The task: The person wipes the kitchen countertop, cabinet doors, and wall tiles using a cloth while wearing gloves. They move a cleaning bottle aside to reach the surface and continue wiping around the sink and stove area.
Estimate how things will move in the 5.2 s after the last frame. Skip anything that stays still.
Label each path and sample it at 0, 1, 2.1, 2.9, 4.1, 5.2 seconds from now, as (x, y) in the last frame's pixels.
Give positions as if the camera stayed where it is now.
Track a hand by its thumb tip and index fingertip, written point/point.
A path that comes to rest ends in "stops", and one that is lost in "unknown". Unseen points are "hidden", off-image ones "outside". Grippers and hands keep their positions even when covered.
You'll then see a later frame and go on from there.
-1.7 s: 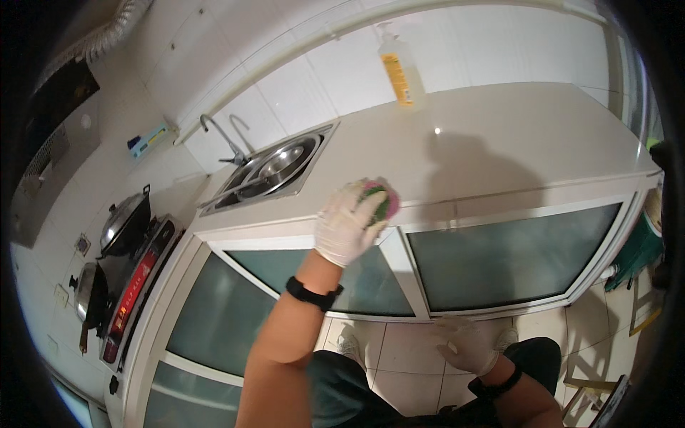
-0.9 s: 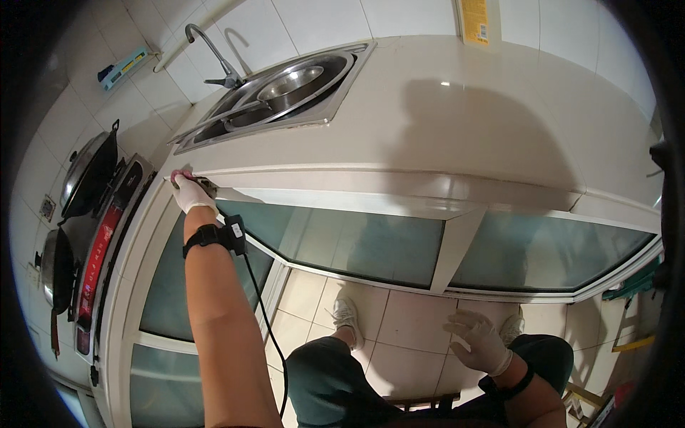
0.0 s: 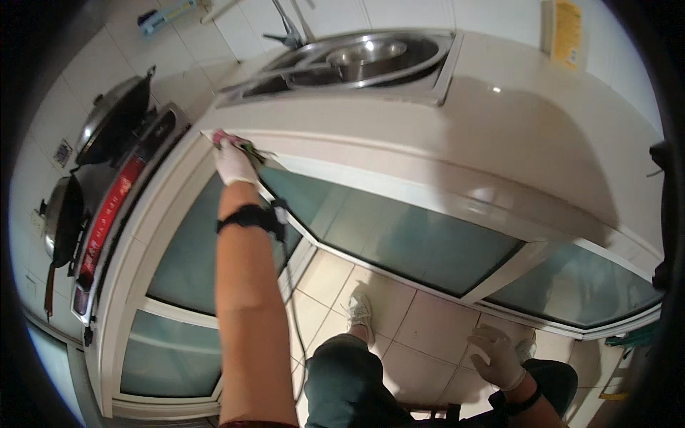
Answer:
pink and green cloth: (236, 144) (412, 194) (437, 207) (519, 228) (640, 321) (528, 252)
left hand: (222, 138)/(228, 135) (425, 195)/(381, 174) (425, 214)/(436, 184) (507, 246)/(532, 213) (541, 138)/(532, 100) (549, 142)/(542, 112)
right hand: (473, 358)/(469, 339) (485, 385)/(484, 367) (487, 371)/(487, 352) (480, 371)/(478, 351) unknown

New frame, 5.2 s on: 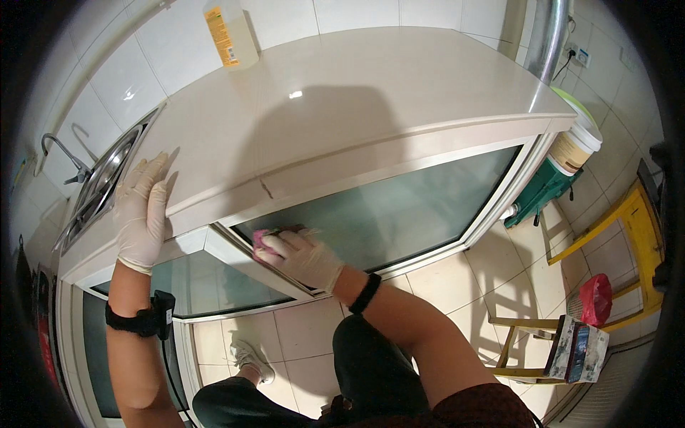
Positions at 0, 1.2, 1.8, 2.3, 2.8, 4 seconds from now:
pink and green cloth: (271, 242) (432, 203) (299, 248) (459, 216) (420, 230) (488, 213)
left hand: (161, 180)/(163, 156) (167, 180)/(165, 152) (157, 182)/(158, 155) (143, 189)/(150, 164) (146, 185)/(152, 161) (143, 189)/(150, 166)
right hand: (275, 262)/(261, 246) (419, 211)/(443, 193) (308, 261)/(297, 245) (455, 219)/(465, 209) (407, 235)/(428, 221) (481, 211)/(488, 207)

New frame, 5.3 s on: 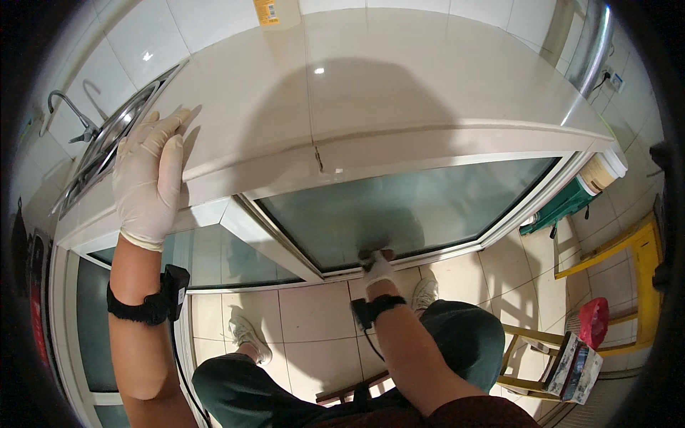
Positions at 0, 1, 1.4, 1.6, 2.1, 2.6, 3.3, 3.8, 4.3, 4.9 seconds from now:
pink and green cloth: (375, 256) (356, 269) (470, 233) (394, 251) (404, 260) (443, 250) (350, 263) (353, 246) (195, 219) (108, 229)
left hand: (172, 139)/(180, 117) (149, 149)/(162, 123) (152, 148)/(162, 123) (149, 148)/(160, 124) (140, 149)/(154, 126) (131, 153)/(147, 129) (176, 139)/(178, 114) (213, 299)/(197, 268) (184, 335)/(181, 324) (193, 338)/(192, 324)
right hand: (371, 251)/(368, 249) (366, 261)/(368, 263) (467, 229)/(476, 223) (394, 248)/(406, 248) (410, 241)/(401, 239) (449, 243)/(445, 242) (357, 256)/(350, 252) (356, 261)/(349, 230) (220, 226)/(188, 221) (119, 244)/(111, 240)

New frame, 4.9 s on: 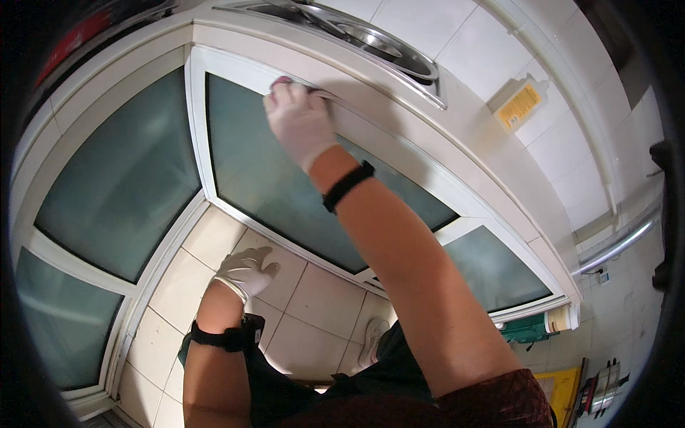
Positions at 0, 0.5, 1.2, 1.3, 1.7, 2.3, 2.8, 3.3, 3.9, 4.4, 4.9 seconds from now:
pink and green cloth: (294, 91) (448, 206) (335, 132) (296, 110) (240, 88) (328, 225) (180, 121) (203, 79) (399, 201) (357, 66) (533, 209)
left hand: (275, 265)/(267, 248) (273, 270)/(262, 255) (272, 278)/(263, 261) (272, 277)/(264, 260) (272, 269)/(263, 251) (309, 255)/(290, 218) (175, 108)/(179, 101) (212, 77)/(197, 64) (382, 198)/(388, 162) (362, 68)/(360, 63) (526, 221)/(534, 209)
right hand: (288, 115)/(282, 102) (446, 224)/(437, 203) (333, 148)/(325, 133) (295, 126)/(289, 114) (244, 99)/(239, 90) (332, 232)/(325, 211) (348, 280)/(335, 268) (396, 292)/(385, 276) (411, 277)/(404, 272) (418, 276)/(412, 270) (400, 277)/(393, 277)

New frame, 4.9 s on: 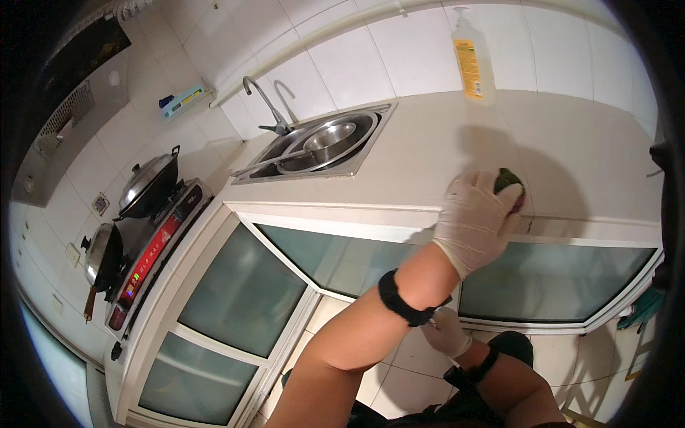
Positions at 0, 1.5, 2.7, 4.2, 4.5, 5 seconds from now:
pink and green cloth: (507, 189) (359, 220) (514, 188) (479, 178) (500, 177) (624, 188)
left hand: (505, 212)/(511, 188) (373, 232)/(340, 207) (412, 190)/(418, 171) (387, 179)/(388, 159) (390, 180)/(390, 160) (328, 278)/(329, 263)
right hand: (420, 317)/(414, 318) (417, 318)/(408, 314) (505, 222)/(516, 177) (465, 184)/(468, 179) (496, 182)/(493, 183) (610, 168)/(613, 174)

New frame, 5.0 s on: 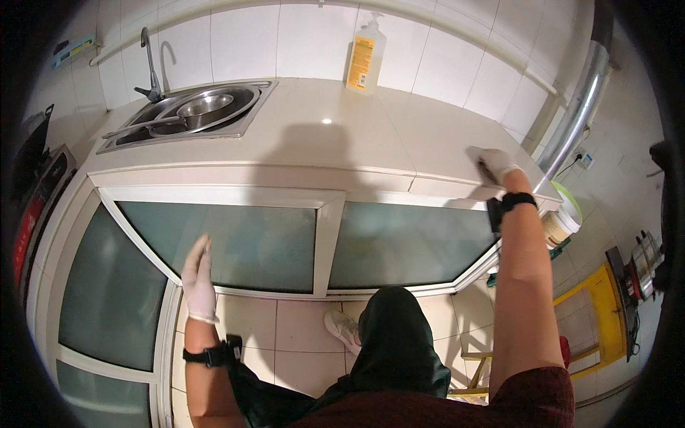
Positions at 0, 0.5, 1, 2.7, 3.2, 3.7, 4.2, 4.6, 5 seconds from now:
pink and green cloth: (487, 169) (463, 161) (432, 151) (560, 197) (526, 196) (457, 196) (542, 217) (543, 219) (498, 264)
left hand: (206, 254)/(204, 238) (211, 294)/(213, 284) (222, 296)/(223, 290) (285, 124)/(277, 119) (295, 124)/(285, 119) (291, 126)/(281, 121) (257, 123)/(255, 118) (223, 121)/(221, 109) (205, 116)/(206, 103)
right hand: (475, 153)/(477, 160) (233, 147)/(247, 144) (430, 158)/(424, 151) (552, 198)/(565, 193) (516, 199)/(532, 192) (452, 213)/(459, 191) (537, 216)/(550, 216) (536, 217)/(548, 217) (493, 263)/(501, 264)

